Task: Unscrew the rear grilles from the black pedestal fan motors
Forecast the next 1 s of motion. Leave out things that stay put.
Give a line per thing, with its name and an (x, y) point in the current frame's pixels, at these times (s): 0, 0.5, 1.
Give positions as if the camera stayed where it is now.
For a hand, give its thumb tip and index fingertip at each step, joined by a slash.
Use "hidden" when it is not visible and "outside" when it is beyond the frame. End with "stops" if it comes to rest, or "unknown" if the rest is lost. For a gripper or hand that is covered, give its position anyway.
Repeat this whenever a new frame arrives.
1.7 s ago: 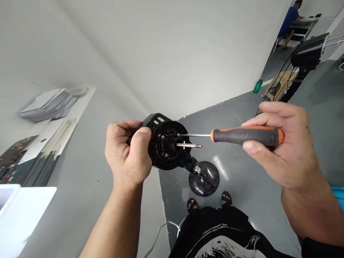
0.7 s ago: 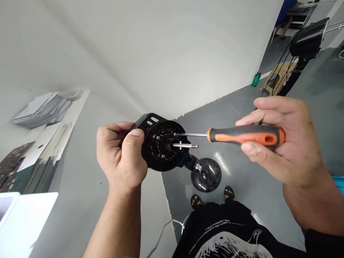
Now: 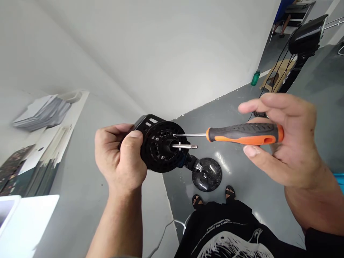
orange and black screwdriver: (232, 134) (231, 129) (230, 127)
right hand: (242, 148)/(253, 107) (240, 135)/(243, 115) (240, 127)/(248, 115)

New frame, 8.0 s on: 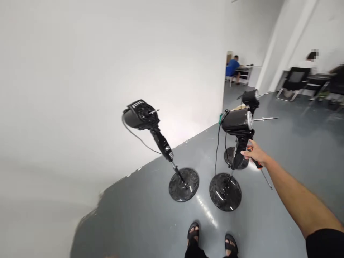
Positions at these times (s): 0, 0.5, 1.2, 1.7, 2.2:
orange and black screwdriver: (259, 166) (249, 166) (254, 245) outside outside
black pedestal fan: (239, 150) (232, 154) (228, 219) outside outside
right hand: (240, 147)/(241, 146) (229, 150)/(230, 148) (218, 209)/(220, 195) outside outside

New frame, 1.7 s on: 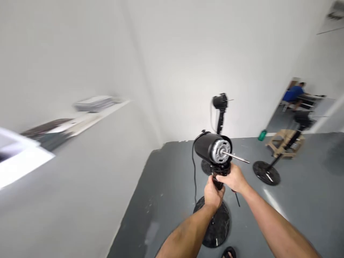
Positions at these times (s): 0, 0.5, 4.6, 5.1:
orange and black screwdriver: (236, 196) (166, 192) (119, 155) (125, 153)
black pedestal fan: (218, 179) (160, 175) (101, 165) (116, 167)
black plastic motor grille: hidden outside (102, 139) (115, 137)
left hand: (223, 181)/(218, 177) (158, 176)/(156, 174) (34, 124)/(69, 132) unknown
right hand: (214, 170)/(216, 166) (150, 170)/(156, 166) (96, 163)/(114, 141) (104, 162)/(117, 140)

